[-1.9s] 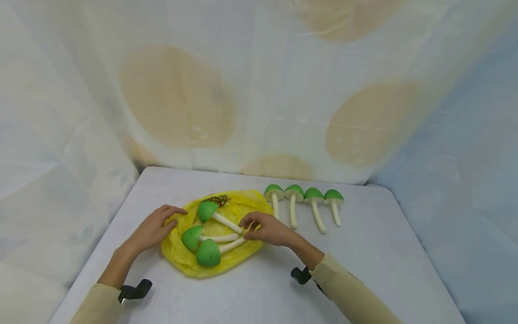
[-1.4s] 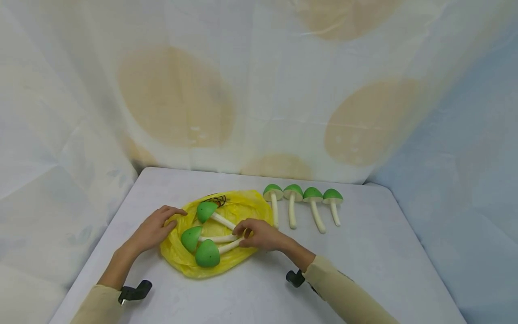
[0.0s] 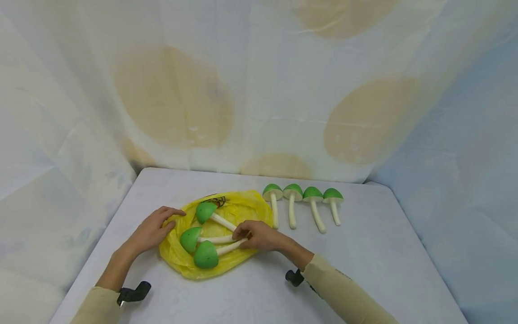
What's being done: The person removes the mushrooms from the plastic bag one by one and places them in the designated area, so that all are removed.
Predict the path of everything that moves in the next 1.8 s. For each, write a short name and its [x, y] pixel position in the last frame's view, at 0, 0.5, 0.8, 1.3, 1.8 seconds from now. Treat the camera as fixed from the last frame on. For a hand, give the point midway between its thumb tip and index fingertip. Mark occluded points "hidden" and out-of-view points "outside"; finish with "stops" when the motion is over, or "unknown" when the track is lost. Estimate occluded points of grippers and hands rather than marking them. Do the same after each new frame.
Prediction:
right hand: [238, 243] [239, 247] [238, 250] [236, 255] [237, 260]

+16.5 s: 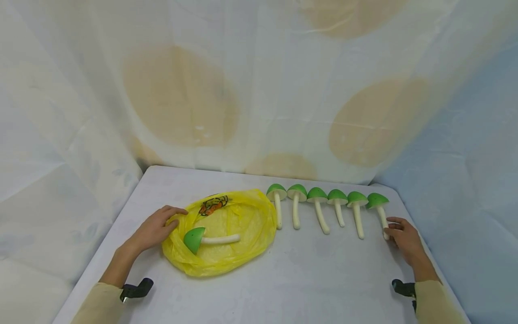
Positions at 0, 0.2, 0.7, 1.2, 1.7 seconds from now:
right hand: [388, 223] [388, 224] [388, 224] [386, 217] [347, 199]

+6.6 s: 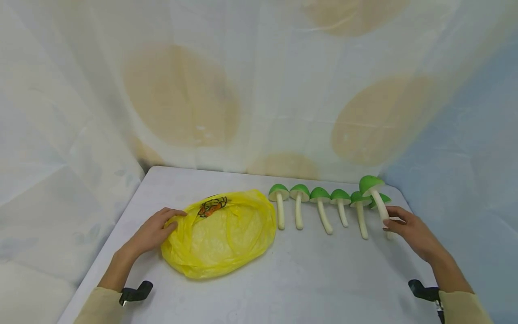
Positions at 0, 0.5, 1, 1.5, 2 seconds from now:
green-capped toy mushroom: [376, 197] [405, 197] [411, 205] [407, 208] [402, 212]
right hand: [383, 214] [404, 216] [415, 222] [413, 226] [410, 226]

